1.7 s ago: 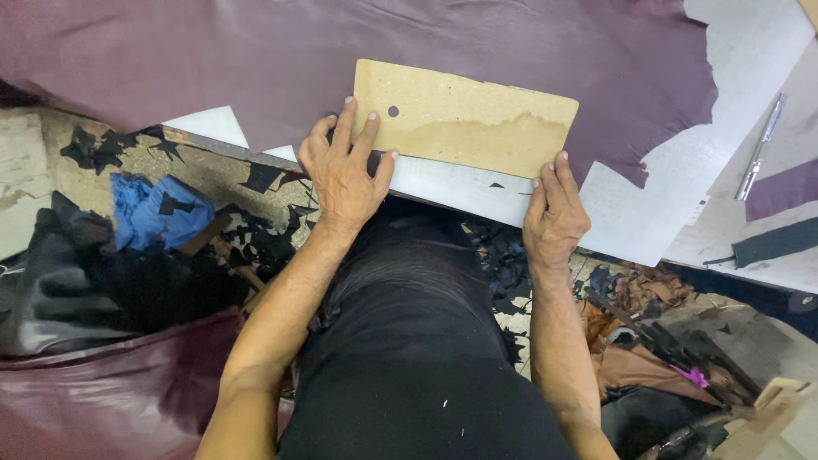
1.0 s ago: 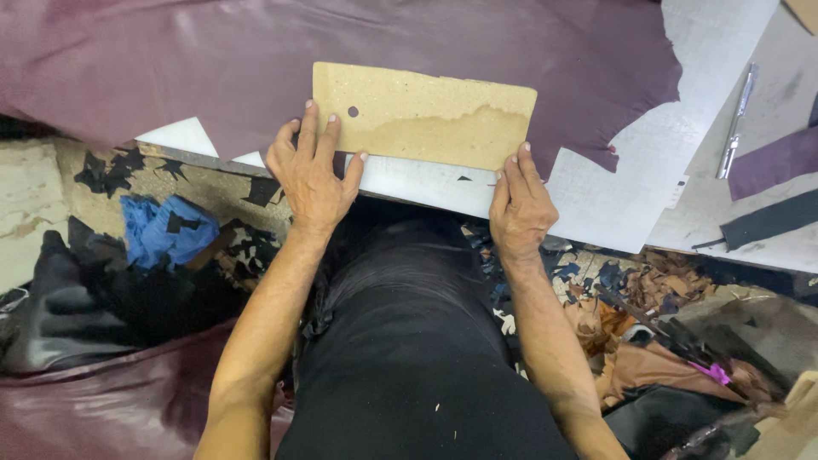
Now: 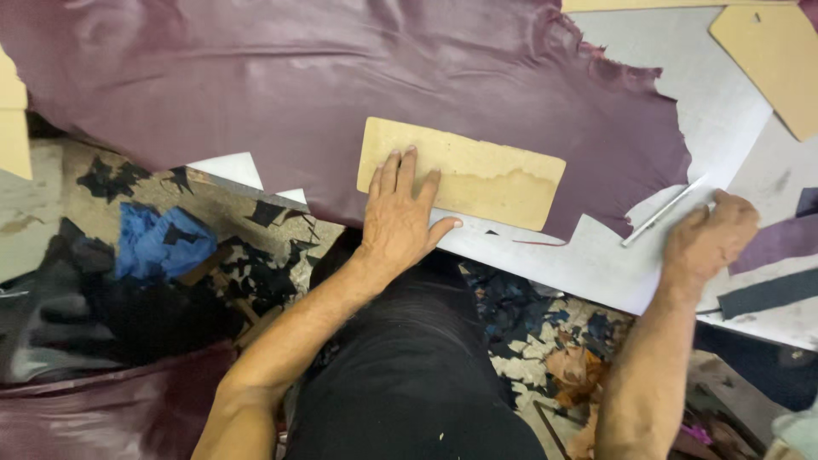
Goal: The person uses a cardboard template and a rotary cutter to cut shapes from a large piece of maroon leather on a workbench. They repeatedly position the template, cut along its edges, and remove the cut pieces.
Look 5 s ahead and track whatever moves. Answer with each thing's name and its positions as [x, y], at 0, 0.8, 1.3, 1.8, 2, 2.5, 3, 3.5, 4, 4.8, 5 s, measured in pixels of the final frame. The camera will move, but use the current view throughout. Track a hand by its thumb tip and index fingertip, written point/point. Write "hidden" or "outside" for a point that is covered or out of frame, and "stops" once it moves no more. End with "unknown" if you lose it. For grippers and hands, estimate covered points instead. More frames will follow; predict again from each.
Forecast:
rectangular cardboard template with a hole: [461, 174] [463, 200] [444, 203] [448, 198] [446, 199] [446, 198] [482, 203] [483, 184] [482, 173] [440, 171] [457, 181]
silver cutting knife: [665, 211] [697, 253] [555, 215] [556, 215] [557, 217] [531, 293] [391, 199] [373, 194] [406, 199] [548, 230] [521, 183]
left hand: [453, 228]/[432, 175] [448, 225]/[445, 181] [517, 241]/[539, 193] [510, 237]/[548, 192] [514, 239]/[547, 194] [512, 230]/[540, 195] [444, 167]/[450, 166] [443, 151]/[461, 156] [406, 169]/[473, 147] [389, 164]/[437, 144] [442, 196]/[438, 148]
right hand: [712, 223]/[717, 208] [692, 265]/[695, 246] [550, 235]/[563, 212] [549, 235]/[560, 213] [550, 235]/[560, 213] [527, 312]/[537, 291] [390, 213]/[395, 193] [370, 203]/[376, 187] [421, 220]/[405, 195] [569, 240]/[554, 228] [536, 200]/[526, 182]

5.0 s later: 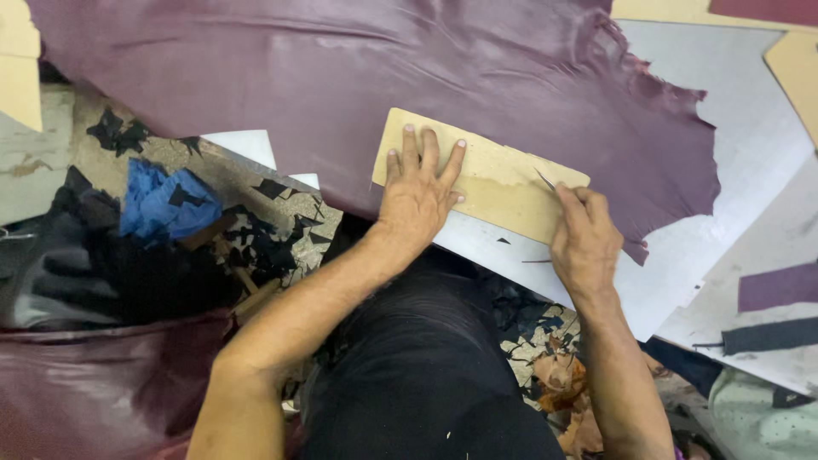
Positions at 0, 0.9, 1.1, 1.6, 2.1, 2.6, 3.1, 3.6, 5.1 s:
rectangular cardboard template with a hole: [481, 176] [487, 168] [486, 167] [483, 174] [489, 171] [490, 174] [484, 171] [476, 171] [272, 72]
silver cutting knife: [552, 187] [427, 111] [450, 154] [550, 248] [593, 203] [423, 104] [499, 137] [562, 165] [506, 255]
left hand: [462, 192]/[465, 137] [471, 208]/[444, 144] [469, 199]/[447, 140] [481, 204]/[448, 137] [481, 198]/[437, 133] [481, 206]/[439, 133] [481, 205]/[429, 129] [480, 206]/[424, 129] [321, 116]/[281, 57]
right hand: [566, 208]/[559, 187] [443, 148]/[434, 104] [475, 175]/[477, 141] [560, 244]/[566, 224] [584, 217]/[594, 187] [451, 134]/[437, 99] [523, 173]/[510, 134] [596, 201]/[584, 167] [520, 238]/[515, 228]

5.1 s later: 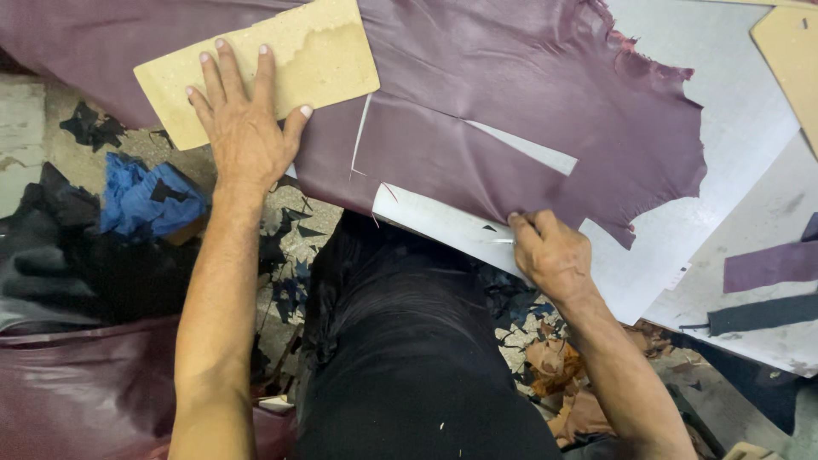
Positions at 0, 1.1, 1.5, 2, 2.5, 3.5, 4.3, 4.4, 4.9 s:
rectangular cardboard template with a hole: [257, 72] [281, 65] stops
silver cutting knife: [509, 240] [492, 127] [682, 136] [628, 179] stops
rectangular dark maroon leather piece: [454, 166] [476, 175] [485, 188] [396, 133] [356, 164] [380, 142] [393, 68] outside hidden
red leather piece with white number: hidden hidden hidden outside outside [360, 183] [386, 104] [450, 16] outside
left hand: [309, 112]/[264, 55] [404, 150]/[382, 154] [402, 148]/[384, 149] [311, 58]/[293, 5] outside [266, 163]/[255, 159] [285, 42]/outside outside outside
right hand: [522, 223]/[516, 213] [519, 150]/[501, 127] [678, 177]/[685, 157] [474, 190]/[489, 195] [446, 254]/[454, 258] [442, 220]/[457, 213] [483, 142]/[495, 129] [547, 63]/[566, 48] outside

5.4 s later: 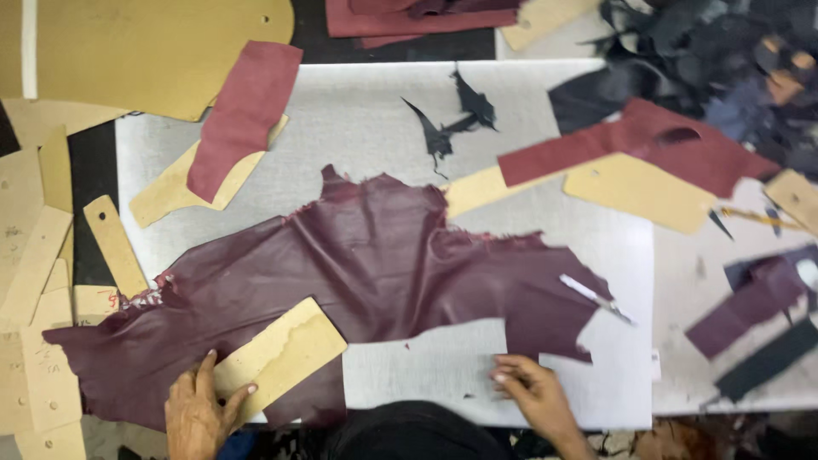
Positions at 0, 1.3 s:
left hand: [251, 379]/[211, 343] outside
right hand: [499, 373]/[493, 355] outside

